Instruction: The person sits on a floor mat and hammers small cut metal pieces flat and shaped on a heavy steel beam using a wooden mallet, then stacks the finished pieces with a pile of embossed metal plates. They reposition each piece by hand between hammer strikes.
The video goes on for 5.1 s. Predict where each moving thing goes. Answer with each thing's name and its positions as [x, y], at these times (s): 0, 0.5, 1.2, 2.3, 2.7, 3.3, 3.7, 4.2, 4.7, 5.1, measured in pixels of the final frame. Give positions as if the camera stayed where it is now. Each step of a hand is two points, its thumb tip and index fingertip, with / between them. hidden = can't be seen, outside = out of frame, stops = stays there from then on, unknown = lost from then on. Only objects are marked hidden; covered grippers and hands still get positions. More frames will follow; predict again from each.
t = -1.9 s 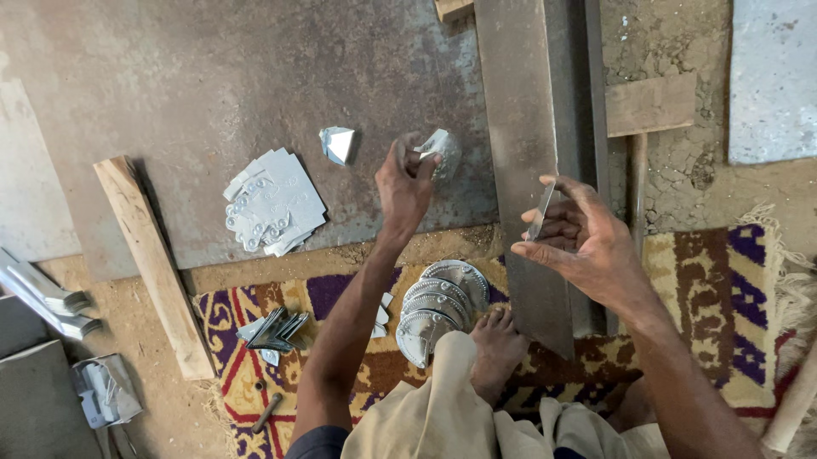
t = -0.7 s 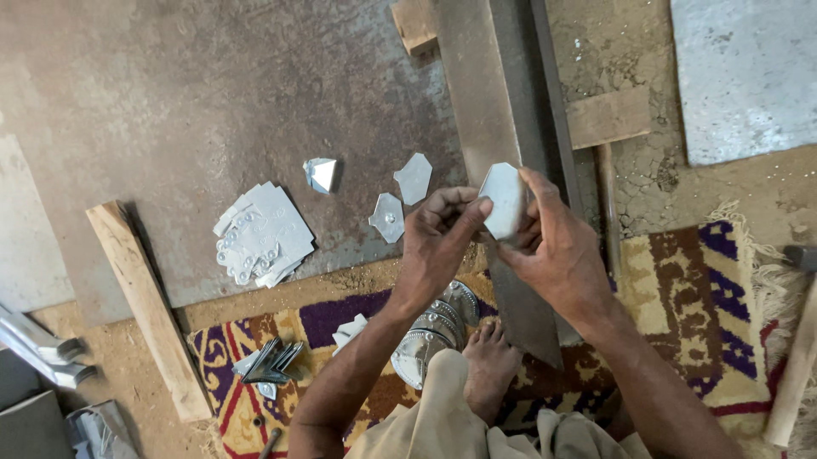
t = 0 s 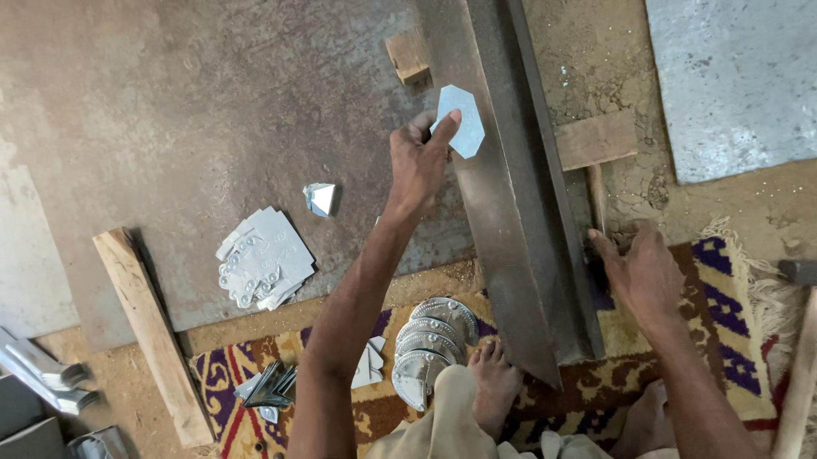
wooden mallet: [595, 140] [589, 135] [742, 183] [614, 66] [541, 71] [611, 78] [528, 97] [552, 52] [627, 63] [632, 56]
plain cut metal piece: [460, 121] [476, 136] [462, 129] [466, 130] [466, 126] [461, 129] [457, 135] [448, 137] [451, 131] [455, 130]
left hand: [460, 119]/[463, 121] [471, 132]/[477, 134] [457, 127]/[463, 129] [463, 125]/[467, 130] [463, 122]/[468, 126] [460, 125]/[464, 130] [455, 128]/[459, 132] [440, 130]/[449, 139] [449, 128]/[449, 134] [451, 125]/[451, 132]
right hand: [594, 238]/[631, 227] [587, 231]/[588, 246] [659, 224]/[608, 234] [553, 219]/[556, 216] [541, 180]/[542, 221] [565, 193]/[546, 219] [527, 195]/[522, 219] [528, 197]/[531, 202] [590, 181]/[559, 205] [574, 165]/[547, 187]

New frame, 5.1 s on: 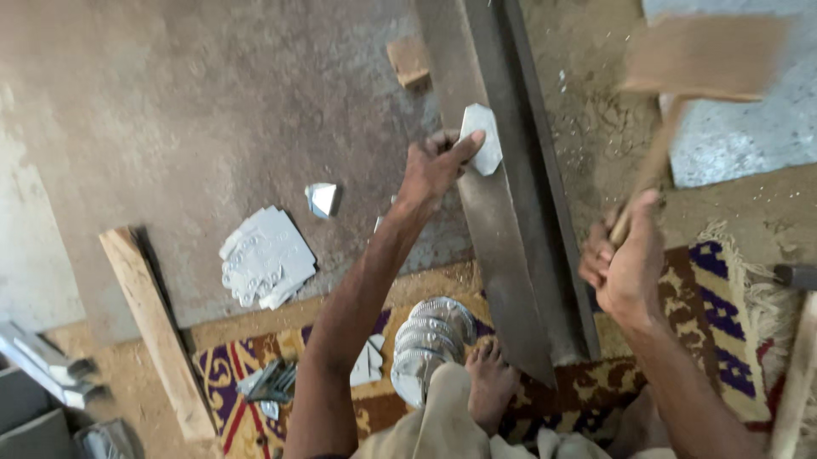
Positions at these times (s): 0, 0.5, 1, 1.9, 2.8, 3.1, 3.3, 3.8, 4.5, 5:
wooden mallet: [702, 57] [563, 133] [574, 152] [551, 155] [643, 127] [784, 120] [619, 92] [768, 116] [550, 149] [579, 170]
plain cut metal piece: [481, 139] [478, 151] [476, 178] [474, 147] [473, 146] [473, 147] [473, 148] [472, 149] [473, 155] [463, 164]
left hand: [477, 133]/[477, 141] [477, 149]/[475, 155] [466, 173]/[474, 178] [466, 150]/[476, 155] [465, 149]/[476, 153] [466, 149]/[477, 153] [469, 153]/[477, 160] [467, 153]/[476, 157] [470, 160]/[478, 168] [468, 177]/[470, 174]
right hand: [644, 198]/[602, 224] [576, 242]/[570, 274] [576, 261]/[568, 292] [559, 273]/[552, 293] [592, 262]/[576, 284] [679, 272]/[631, 276] [611, 249]/[585, 273] [653, 250]/[618, 261] [565, 258]/[564, 292] [570, 278]/[575, 300]

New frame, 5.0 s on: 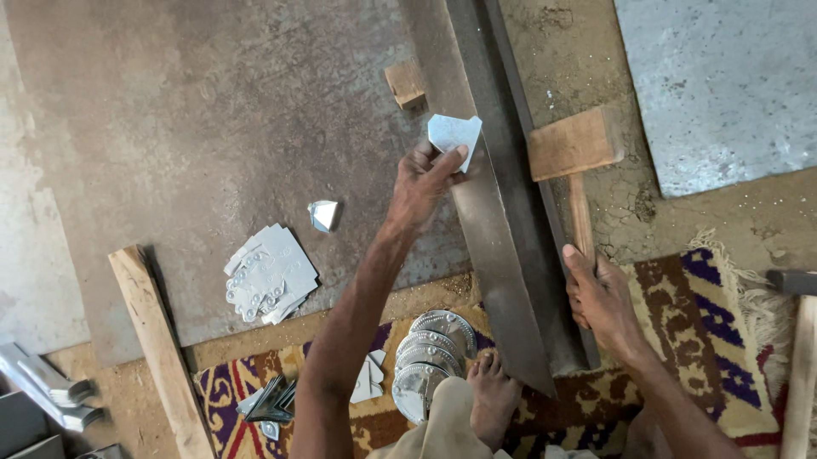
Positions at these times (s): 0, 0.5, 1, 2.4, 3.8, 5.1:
wooden mallet: [574, 143] [565, 146] [520, 110] [764, 45] [570, 164] [559, 134]
plain cut metal piece: [454, 138] [478, 152] [476, 155] [480, 157] [491, 171] [481, 161]
left hand: [460, 150]/[462, 148] [458, 153]/[467, 165] [462, 148]/[465, 161] [469, 151]/[468, 171] [478, 158]/[477, 155] [474, 158]/[468, 165]
right hand: [572, 255]/[579, 280] [568, 251]/[570, 276] [579, 217]/[573, 236] [634, 242]/[619, 233] [575, 272]/[579, 290] [611, 236]/[589, 267]

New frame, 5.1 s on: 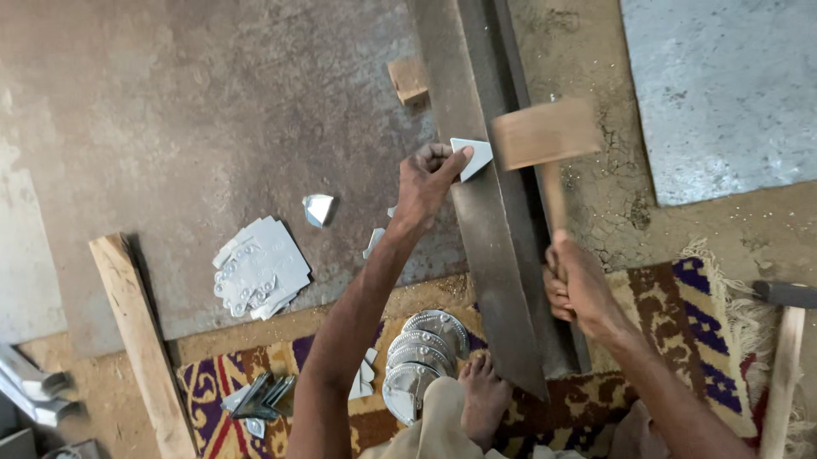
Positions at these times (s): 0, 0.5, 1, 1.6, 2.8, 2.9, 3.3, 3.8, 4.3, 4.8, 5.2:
wooden mallet: [546, 134] [539, 190] [553, 197] [560, 202] [572, 206] [576, 204] [628, 174] [580, 155] [721, 161] [723, 113] [770, 73]
plain cut metal piece: [472, 157] [451, 216] [314, 224] stops
plain cut metal piece: [392, 212] [392, 212] [392, 212] [415, 244] [504, 194] [508, 188] [514, 185] stops
left hand: [465, 153]/[460, 160] [434, 225]/[428, 225] [323, 227]/[292, 214] [429, 247]/[393, 222] [493, 186]/[486, 175] [495, 185]/[489, 174] [501, 180]/[495, 172] stops
right hand: [590, 232]/[569, 261] [540, 288]/[552, 305] [546, 304]/[557, 329] [551, 313]/[567, 333] [560, 322]/[565, 335] [576, 319]/[575, 339] [630, 311]/[624, 346] [605, 301]/[585, 297] [711, 335]/[660, 341] [709, 298]/[669, 335] [699, 278]/[650, 301]

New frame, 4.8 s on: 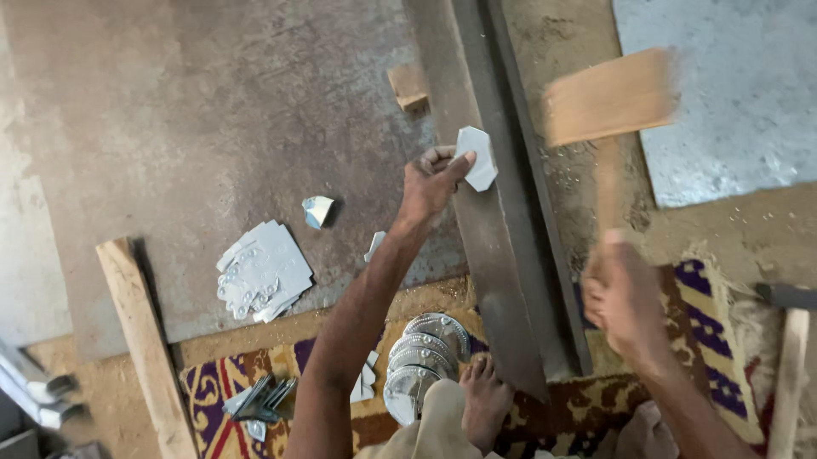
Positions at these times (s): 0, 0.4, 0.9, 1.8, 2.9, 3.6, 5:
wooden mallet: [610, 97] [646, 69] [544, 140] [587, 142] [664, 95] [568, 169] [619, 124]
plain cut metal piece: [476, 158] [477, 160] [469, 160] [476, 162] [484, 154] [483, 172] [479, 138]
left hand: [469, 153]/[465, 150] [470, 157]/[466, 156] [467, 159]/[462, 159] [470, 164]/[470, 166] [484, 154]/[476, 156] [472, 163]/[480, 170] [466, 137]/[476, 144]
right hand: [610, 233]/[588, 267] [612, 225]/[581, 248] [556, 246]/[549, 282] [604, 283]/[605, 303] [621, 243]/[601, 269] [581, 284]/[578, 317] [613, 284]/[600, 306]

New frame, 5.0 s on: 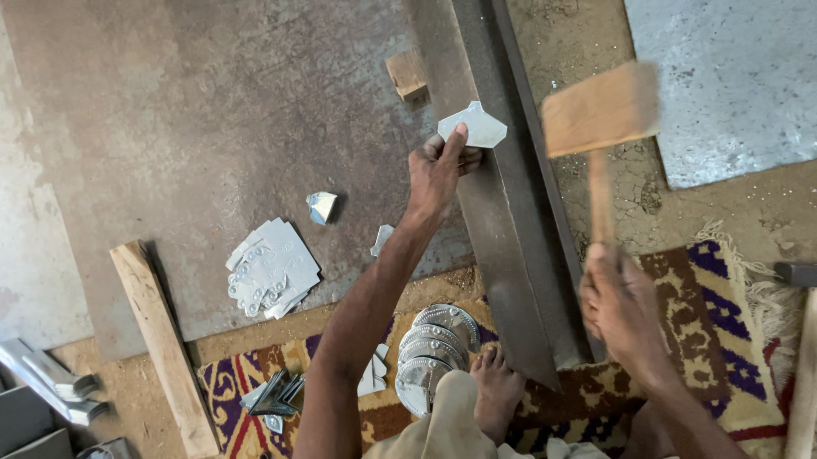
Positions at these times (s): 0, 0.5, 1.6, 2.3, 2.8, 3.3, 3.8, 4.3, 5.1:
wooden mallet: [600, 110] [635, 58] [715, 47] [669, 71] [556, 140] [561, 138] [540, 98] [583, 77] [701, 42]
plain cut metal piece: [472, 128] [473, 125] [468, 129] [462, 131] [467, 132] [476, 148] [477, 148] [476, 151] [475, 154]
left hand: [460, 128]/[470, 134] [459, 124]/[470, 131] [458, 131]/[467, 144] [458, 130]/[468, 139] [467, 148]/[467, 153] [461, 147]/[468, 158] [463, 148]/[465, 163] [465, 149]/[462, 169] [464, 154]/[468, 171]
right hand: [598, 258]/[588, 280] [624, 236]/[603, 266] [656, 194]/[615, 225] [598, 206]/[576, 247] [564, 250]/[572, 275] [576, 244]/[570, 273] [572, 221]/[560, 225] [600, 216]/[581, 248] [648, 233]/[622, 261]

